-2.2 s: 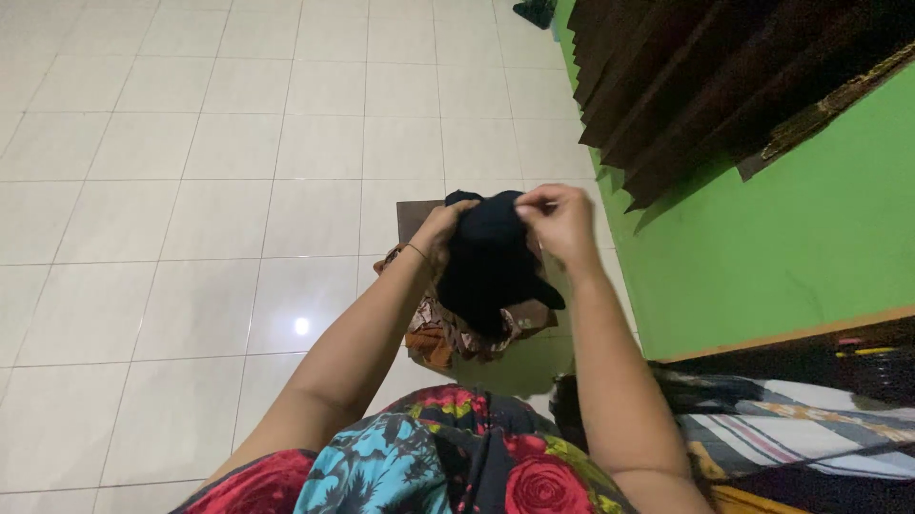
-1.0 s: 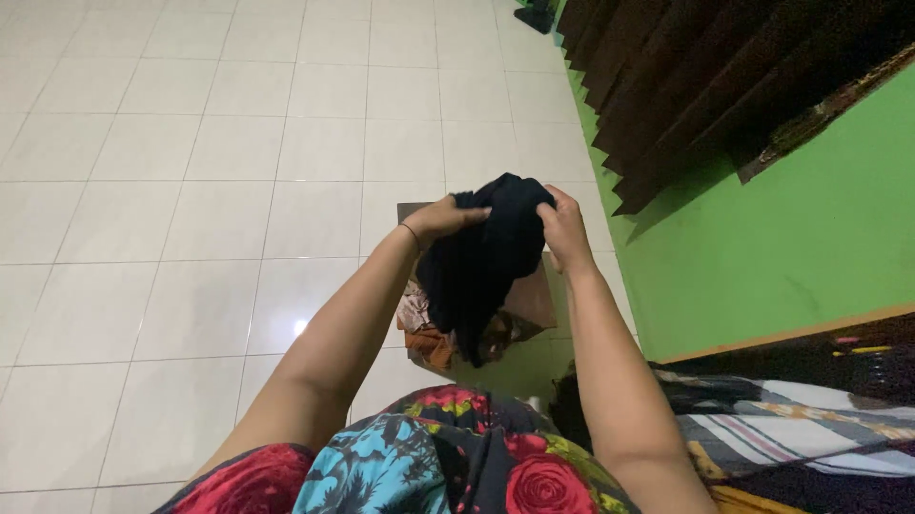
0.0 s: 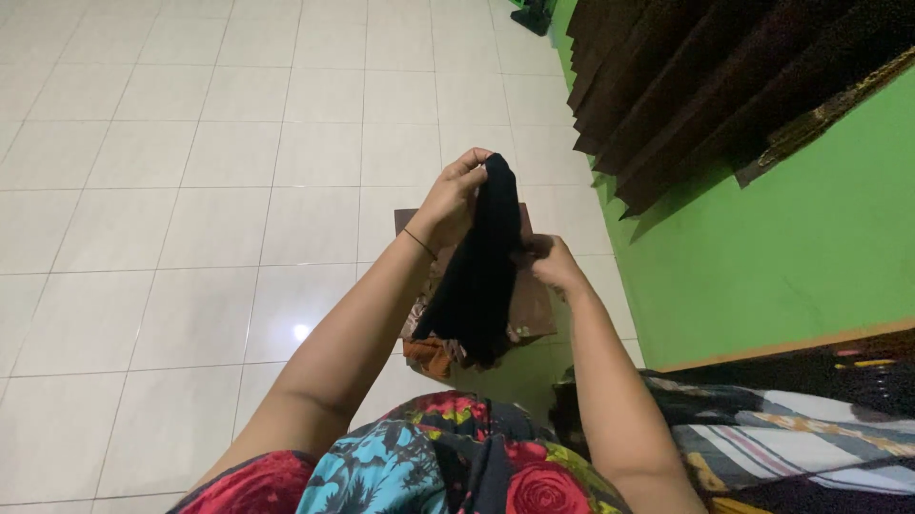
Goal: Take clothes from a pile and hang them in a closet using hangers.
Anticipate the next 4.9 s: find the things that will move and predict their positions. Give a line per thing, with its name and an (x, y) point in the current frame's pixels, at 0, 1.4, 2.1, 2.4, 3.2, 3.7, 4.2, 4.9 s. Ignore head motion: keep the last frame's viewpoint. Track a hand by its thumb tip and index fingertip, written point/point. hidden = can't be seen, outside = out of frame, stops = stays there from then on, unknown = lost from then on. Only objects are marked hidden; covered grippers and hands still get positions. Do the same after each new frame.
black long-sleeved shirt: (479, 268) (475, 279) (470, 275) (482, 282) (496, 284) (503, 283) (509, 273) (510, 275)
left hand: (491, 170)/(499, 163) (480, 192)/(493, 186) (455, 175)/(470, 170) (454, 218)/(459, 204) (510, 234)/(511, 235) (529, 232)/(530, 233) (511, 215)/(517, 221) (446, 219)/(452, 209)
right hand: (519, 259)/(515, 239) (486, 276)/(476, 254) (505, 279)/(516, 241) (536, 249)/(526, 229) (522, 204)/(530, 191) (513, 195)/(513, 184) (535, 209)/(539, 198) (577, 216)/(556, 220)

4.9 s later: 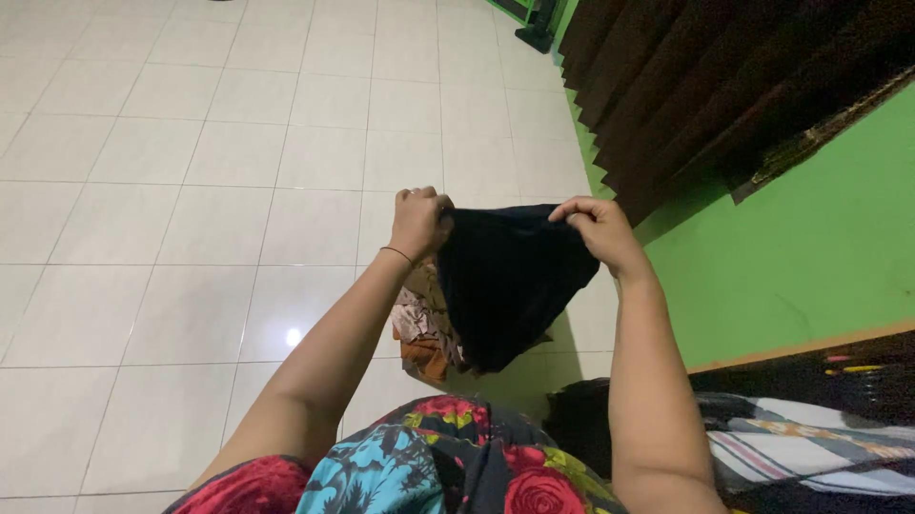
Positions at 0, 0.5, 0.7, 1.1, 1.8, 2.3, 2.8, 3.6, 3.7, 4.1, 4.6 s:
black long-sleeved shirt: (508, 276) (499, 269) (502, 273) (486, 275) (477, 264) (461, 310) (454, 322) (481, 314) stops
left hand: (444, 220)/(450, 210) (459, 198)/(460, 188) (459, 203)/(462, 190) (456, 241)/(453, 233) (415, 192)/(426, 185) (411, 276)/(414, 268) (419, 326)/(416, 327) (585, 290)/(589, 282) (620, 303)/(624, 298) (769, 379)/(783, 373) (892, 435)/outside
right hand: (573, 218)/(553, 222) (554, 266)/(535, 235) (562, 233)/(560, 221) (571, 204)/(566, 203) (561, 204)/(560, 208) (516, 278)/(521, 277) (499, 307)/(496, 306) (609, 306)/(606, 303) (648, 322)/(645, 318) (831, 415)/(836, 410) outside

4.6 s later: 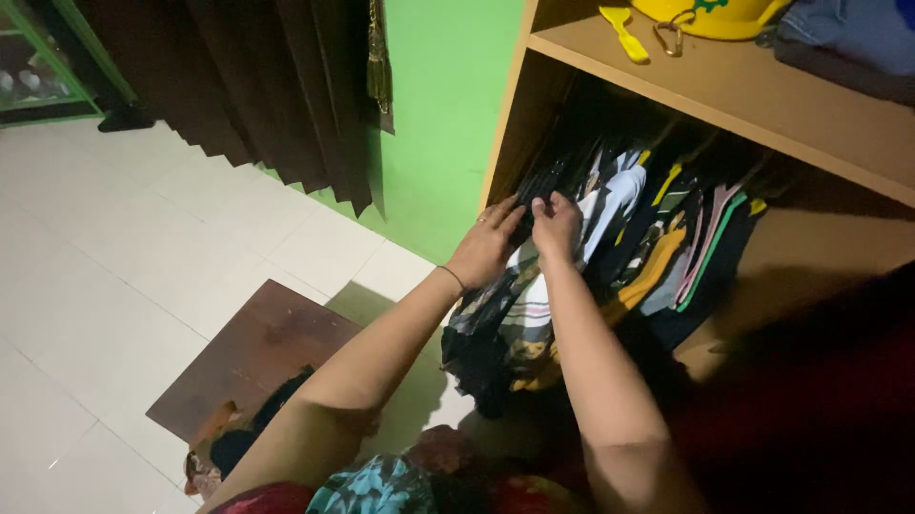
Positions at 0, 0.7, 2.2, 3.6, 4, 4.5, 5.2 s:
black long-sleeved shirt: (260, 424) (260, 424) (260, 424) (260, 424) (264, 436) (261, 434) (220, 475)
black plastic hanger: hidden hidden (286, 337) (184, 380) (184, 373) (192, 367) (218, 372)
left hand: (510, 246)/(524, 204) (522, 247)/(539, 209) (278, 346)/(257, 327) (179, 462)/(174, 454) (238, 441)/(206, 449) (202, 435)/(190, 435) (150, 452)/(148, 451)
right hand: (539, 198)/(554, 192) (554, 202)/(564, 196) (316, 346)/(303, 358) (192, 373)/(208, 375) (188, 368)/(199, 367) (199, 361)/(214, 367) (216, 363)/(246, 369)

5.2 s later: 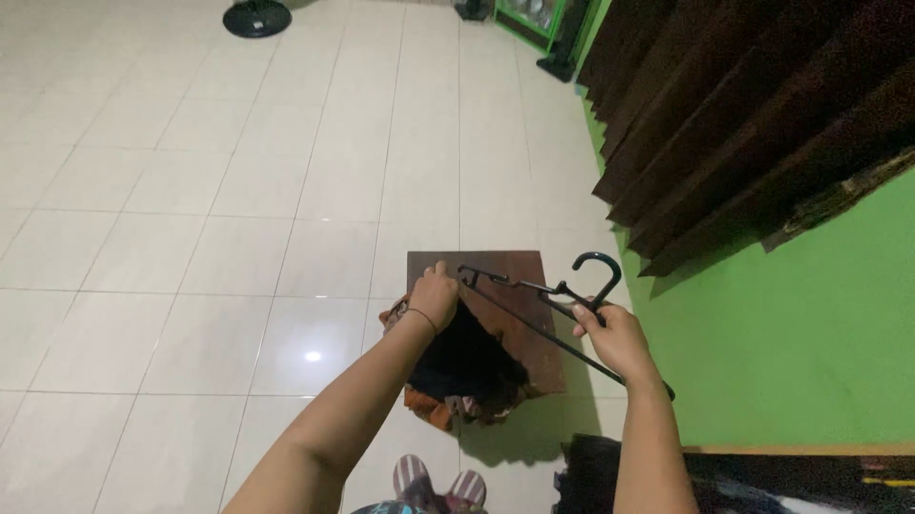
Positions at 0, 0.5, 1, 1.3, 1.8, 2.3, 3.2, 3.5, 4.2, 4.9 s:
black long-sleeved shirt: (463, 354) (467, 329) (475, 338) (470, 340) (461, 346) (470, 334) (490, 320) (463, 333) (462, 324) (452, 330)
black plastic hanger: (565, 310) (567, 299) (560, 297) (553, 288) (538, 284) (530, 281) (516, 249) (522, 257) (515, 283) (508, 272)
left hand: (450, 294)/(448, 291) (461, 273)/(468, 263) (499, 278)/(514, 270) (503, 274)/(516, 264) (495, 274)/(511, 258) (484, 273)/(494, 265) (466, 256)/(476, 248) (476, 259)/(484, 246) (488, 252)/(502, 240) (499, 248)/(511, 240)
right hand: (576, 305)/(579, 328) (578, 299)/(585, 327) (567, 288)/(567, 293) (561, 274)/(578, 272) (481, 300)/(489, 295) (542, 314)/(545, 311) (651, 286)/(620, 285) (632, 283)/(627, 288) (525, 266)/(523, 271) (549, 312)/(533, 328)

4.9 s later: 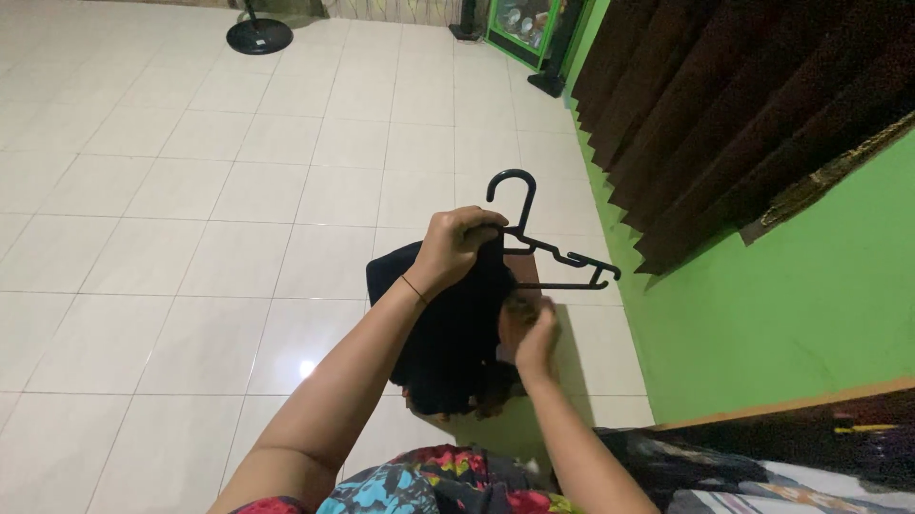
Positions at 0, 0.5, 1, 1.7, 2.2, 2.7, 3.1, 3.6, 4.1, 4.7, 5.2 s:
black long-sleeved shirt: (450, 323) (450, 322) (472, 312) (467, 300) (470, 306) (486, 298) (490, 301) (496, 314) (493, 306) (489, 311) (500, 309)
black plastic hanger: (503, 253) (501, 254) (476, 248) (463, 240) (483, 247) (518, 251) (525, 247) (529, 248) (518, 246) (516, 246) (531, 248)
left hand: (494, 230)/(506, 222) (490, 231)/(500, 222) (457, 227)/(469, 223) (445, 210)/(459, 210) (469, 219)/(480, 217) (470, 229)/(469, 206) (428, 227)/(432, 226) (430, 233)/(431, 233) (466, 242)/(460, 234) (456, 236)/(455, 232) (473, 239)/(471, 230)
right hand: (544, 300)/(529, 315) (513, 280)/(503, 277) (595, 288)/(596, 276) (590, 273)/(594, 262) (552, 249)/(556, 244) (528, 238)/(536, 238) (537, 241)/(545, 244) (545, 246)/(550, 246) (534, 243)/(540, 241) (587, 256)/(591, 252) (557, 257)/(560, 243)

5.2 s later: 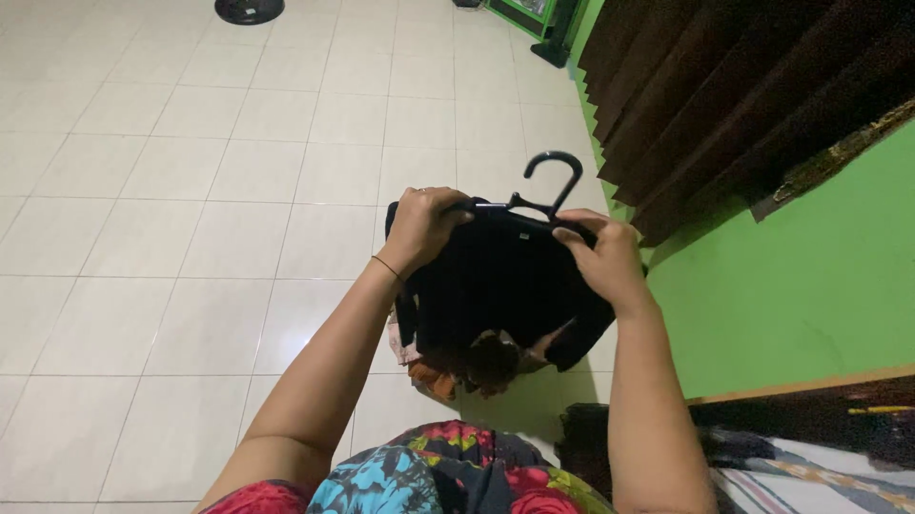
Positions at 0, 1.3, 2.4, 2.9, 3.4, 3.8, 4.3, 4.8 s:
black long-sleeved shirt: (497, 286) (504, 286) (700, 401) outside outside outside (823, 496) (823, 471)
black plastic hanger: (529, 223) (559, 235) (720, 351) (830, 483) outside outside outside outside
left hand: (469, 215)/(467, 206) (434, 198)/(437, 197) (722, 284)/(721, 280) (821, 397)/(814, 390) outside outside (888, 484)/(901, 467) outside
right hand: (555, 231)/(558, 218) (581, 243)/(587, 237) (731, 371)/(728, 364) outside/(829, 508) outside outside outside outside

